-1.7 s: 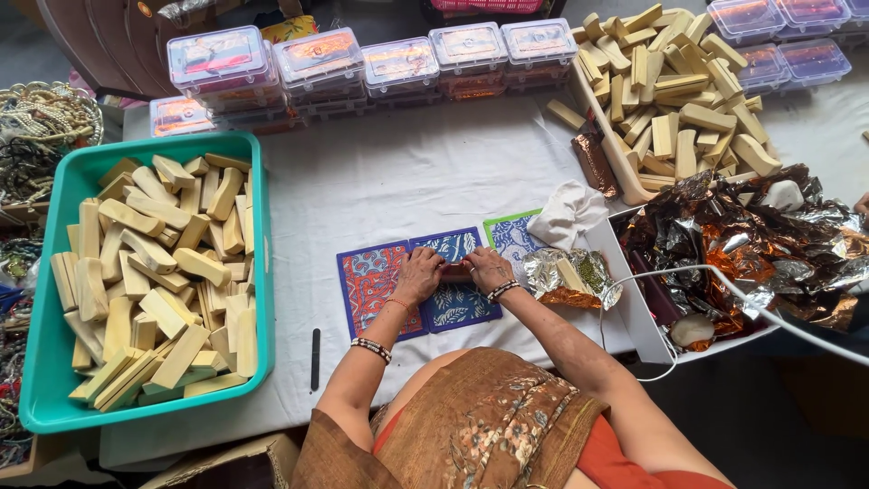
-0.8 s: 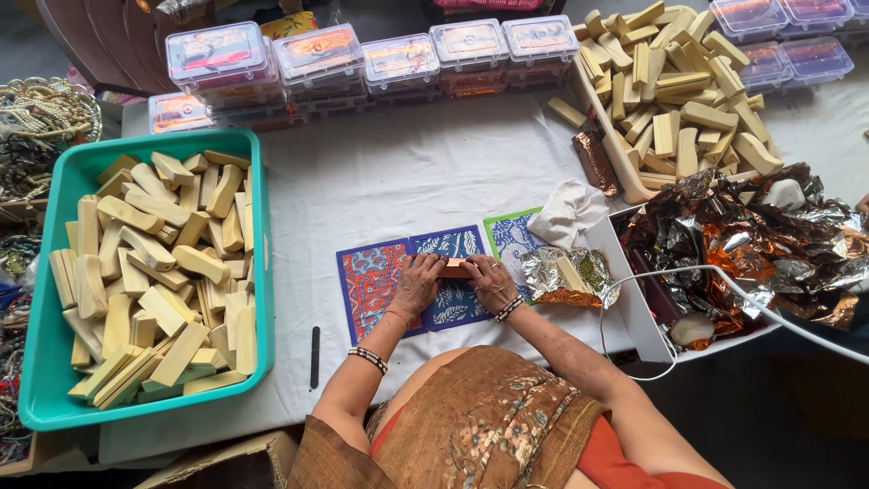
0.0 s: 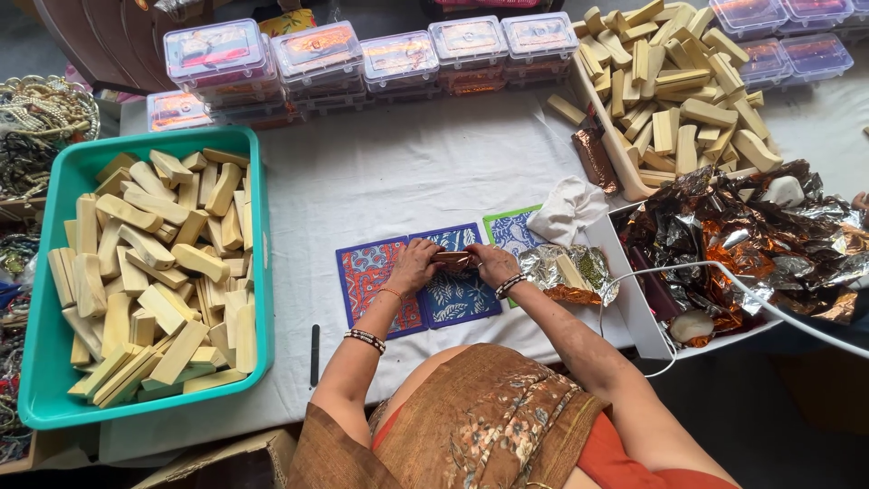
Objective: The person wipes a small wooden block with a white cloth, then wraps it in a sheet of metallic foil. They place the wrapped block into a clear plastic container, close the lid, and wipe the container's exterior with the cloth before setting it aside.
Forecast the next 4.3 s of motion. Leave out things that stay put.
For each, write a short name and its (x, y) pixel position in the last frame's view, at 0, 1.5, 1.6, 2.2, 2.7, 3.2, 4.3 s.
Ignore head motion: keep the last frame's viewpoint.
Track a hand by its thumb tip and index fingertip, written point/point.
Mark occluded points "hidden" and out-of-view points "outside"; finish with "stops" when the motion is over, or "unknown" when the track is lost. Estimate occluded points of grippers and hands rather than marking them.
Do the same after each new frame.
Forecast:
copper foil-wrapped block: (454, 258) (441, 206) (441, 212) (473, 226) (468, 268) (467, 277) (588, 149)
left hand: (438, 265)/(441, 248) (446, 212)/(437, 197) (442, 212)/(437, 201) (414, 222)/(407, 212) (464, 283)/(463, 259) (461, 291)/(459, 272) (445, 276)/(446, 277)
right hand: (472, 256)/(466, 249) (455, 235)/(459, 203) (456, 234)/(459, 208) (494, 238)/(494, 225) (478, 274)/(474, 254) (478, 283)/(472, 267) (602, 155)/(613, 154)

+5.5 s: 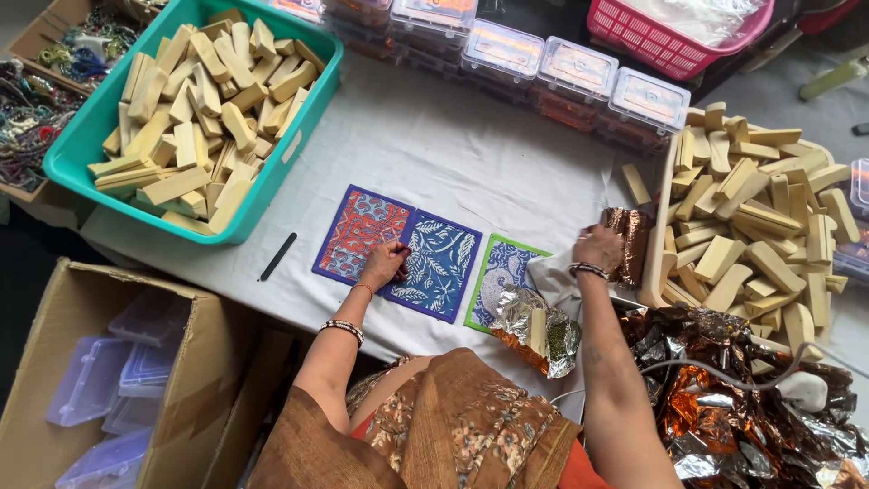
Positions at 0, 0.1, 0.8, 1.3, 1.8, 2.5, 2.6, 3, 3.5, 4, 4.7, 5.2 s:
white cloth: (554, 276) (554, 276) (521, 292) (533, 265) (538, 270) (535, 265) (537, 265) (537, 265) (536, 262) (455, 231) (428, 231) (462, 229)
clear plastic container: (87, 380) (87, 380) (87, 380) (87, 380) (91, 355) (51, 242) (137, 201) (415, 244) (429, 237) (425, 237) (410, 242) (412, 233)
left hand: (409, 250)/(411, 255) (408, 250)/(410, 254) (377, 256)/(379, 248) (115, 321)/(48, 328) (170, 342)/(86, 352) (58, 247)/(9, 245) (133, 214)/(105, 201) (398, 223)/(394, 221) (411, 278)/(397, 209) (411, 258)/(402, 207) (398, 262)/(395, 216) (400, 266)/(391, 207)
right hand: (594, 225)/(596, 239) (548, 239)/(560, 240) (533, 257)/(529, 247) (483, 269)/(511, 249) (488, 273)/(516, 257) (483, 269)/(508, 252) (484, 270)/(510, 253) (487, 272)/(511, 255) (485, 271)/(511, 258) (451, 242)/(467, 228) (398, 250)/(406, 219) (439, 232)/(457, 209)

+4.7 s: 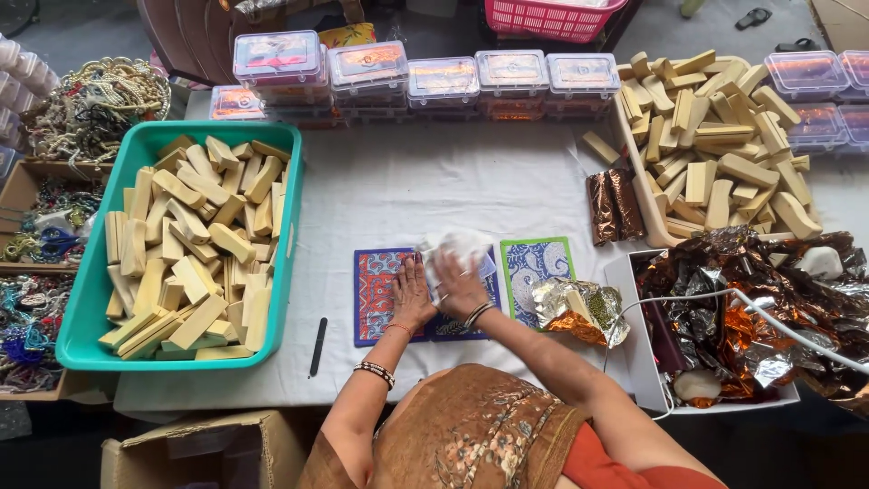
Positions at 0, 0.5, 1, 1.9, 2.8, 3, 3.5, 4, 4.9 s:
white cloth: (458, 258) (484, 244) (462, 238) (458, 241) (451, 266) (473, 268) (492, 267) (508, 266) (469, 271)
clear plastic container: (444, 276) (447, 266) (440, 270) (477, 260) (465, 276) (447, 281) (456, 275) (471, 284) (441, 277)
left hand: (437, 299)/(416, 259) (445, 301)/(413, 253) (440, 296)/(415, 253) (456, 280)/(445, 273) (436, 279)/(431, 271) (438, 277)/(432, 277) (434, 269)/(429, 264) (439, 268)/(448, 271) (436, 282)/(431, 273)
right hand: (438, 288)/(432, 256) (466, 255)/(472, 228) (441, 261)/(442, 233) (460, 278)/(449, 258) (457, 293)/(445, 274) (462, 282)/(464, 255) (507, 250)/(505, 246) (509, 254)/(512, 257) (456, 265)/(453, 242)

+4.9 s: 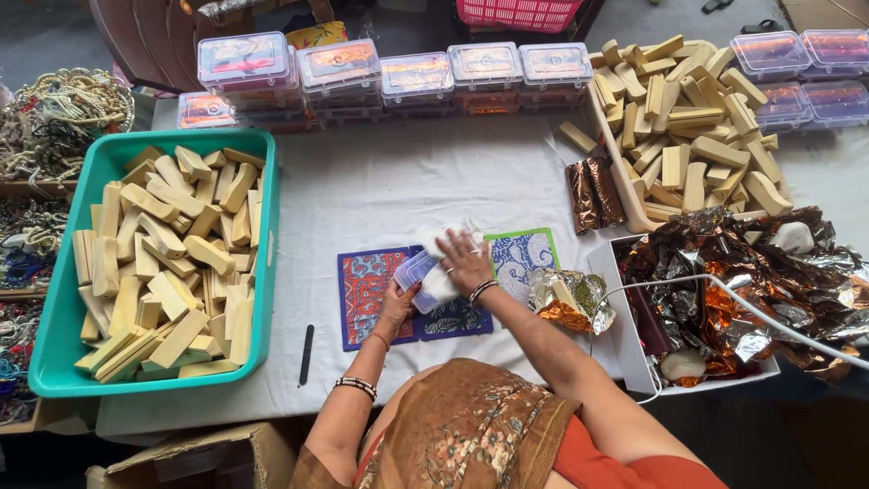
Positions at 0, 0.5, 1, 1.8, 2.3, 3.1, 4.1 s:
white cloth: (452, 269) (437, 266) (467, 251) (452, 252) (433, 258) (459, 220) (479, 195)
clear plastic container: (424, 277) (420, 287) (432, 276) (438, 279) (460, 253) (423, 257) (446, 238)
left hand: (419, 282)/(414, 273) (416, 283)/(413, 275) (423, 285)/(409, 276) (443, 293)/(422, 271) (433, 269)/(424, 257) (401, 252)/(377, 229) (443, 266)/(440, 252)
right hand: (439, 264)/(434, 241) (418, 290)/(414, 264) (461, 252)/(462, 234) (450, 270)/(446, 247) (437, 285)/(430, 263) (470, 233)/(464, 220) (481, 217)/(480, 203)

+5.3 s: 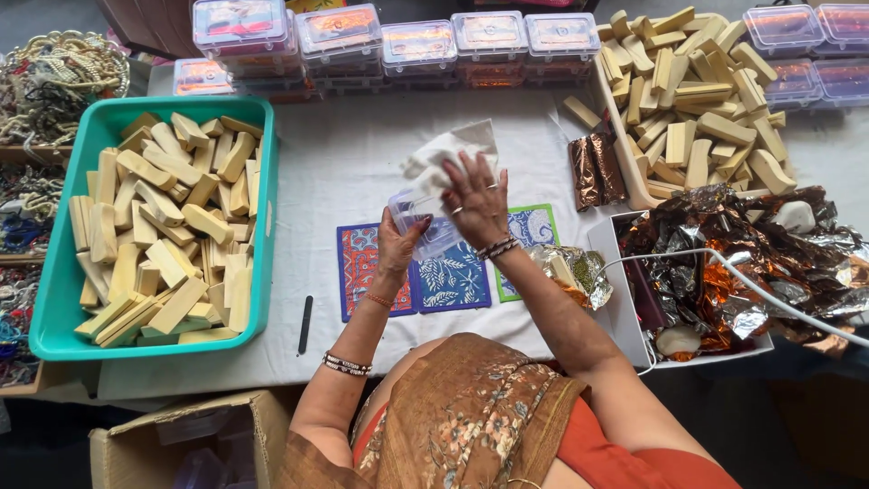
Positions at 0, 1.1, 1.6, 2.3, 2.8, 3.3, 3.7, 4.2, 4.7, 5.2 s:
copper foil-wrapped block: (584, 174) (584, 174) (584, 174) (584, 174) (584, 174) (584, 174) (584, 174) (584, 174) (595, 153) (599, 153)
white cloth: (451, 159) (469, 180) (490, 196) (525, 229) (525, 229) (525, 229) (525, 229) (506, 220) (524, 229) (524, 229)
clear plastic container: (426, 221) (448, 252) (396, 236) (407, 235) (415, 243) (429, 239) (438, 242) (429, 236) (439, 233) (448, 233)
left hand: (428, 220)/(414, 203) (437, 243)/(437, 239) (379, 227)/(380, 220) (392, 232)/(388, 218) (414, 239)/(377, 223) (406, 251)/(410, 225) (395, 241)/(384, 218) (409, 259)/(391, 230) (402, 260)/(393, 234) (407, 263)/(400, 238)
right hand: (441, 194)/(447, 161) (474, 200)/(466, 197) (498, 213)/(500, 197) (465, 237)/(462, 224) (437, 264)/(435, 244) (467, 238)/(461, 238) (469, 227)/(463, 229) (507, 202)/(506, 202) (584, 177)/(591, 173) (579, 187)/(598, 168)

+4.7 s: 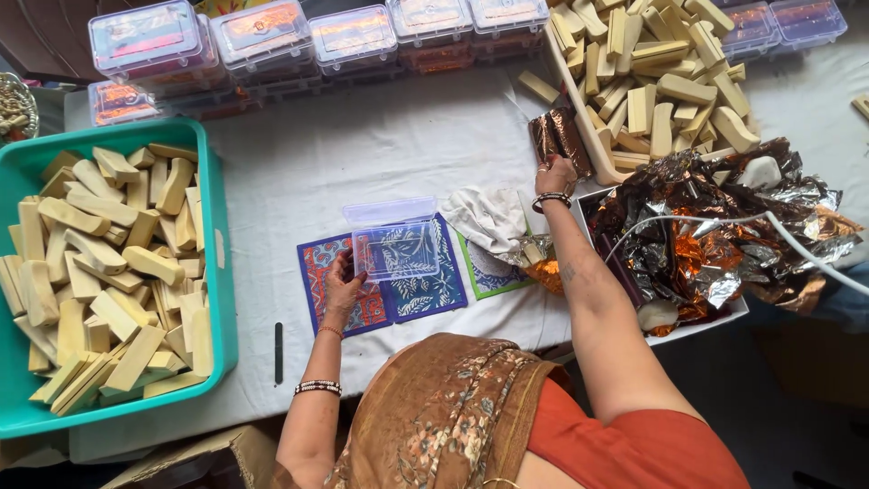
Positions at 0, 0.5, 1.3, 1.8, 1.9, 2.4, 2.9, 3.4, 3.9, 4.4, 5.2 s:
copper foil-wrapped block: (546, 141) (550, 141) (487, 172) (406, 254) (405, 260) (403, 263) (399, 260) (398, 265) (399, 263) (398, 270) (410, 264)
left hand: (367, 274)/(354, 248) (372, 276)/(361, 252) (366, 275)/(346, 261) (393, 277)/(363, 237) (395, 283)/(354, 235) (385, 280)/(381, 251) (381, 264)/(379, 252) (380, 257)/(375, 254) (382, 262)/(375, 255) (380, 265)/(376, 265) (362, 289)/(348, 271)
right hand: (542, 163)/(549, 158) (539, 173)/(555, 152) (510, 187)/(493, 182) (431, 244)/(419, 241) (429, 248)/(417, 245) (424, 250)/(416, 251) (420, 244)/(412, 244) (416, 277)/(410, 250) (415, 255)/(412, 245) (411, 259)/(415, 258) (554, 160)/(568, 148)

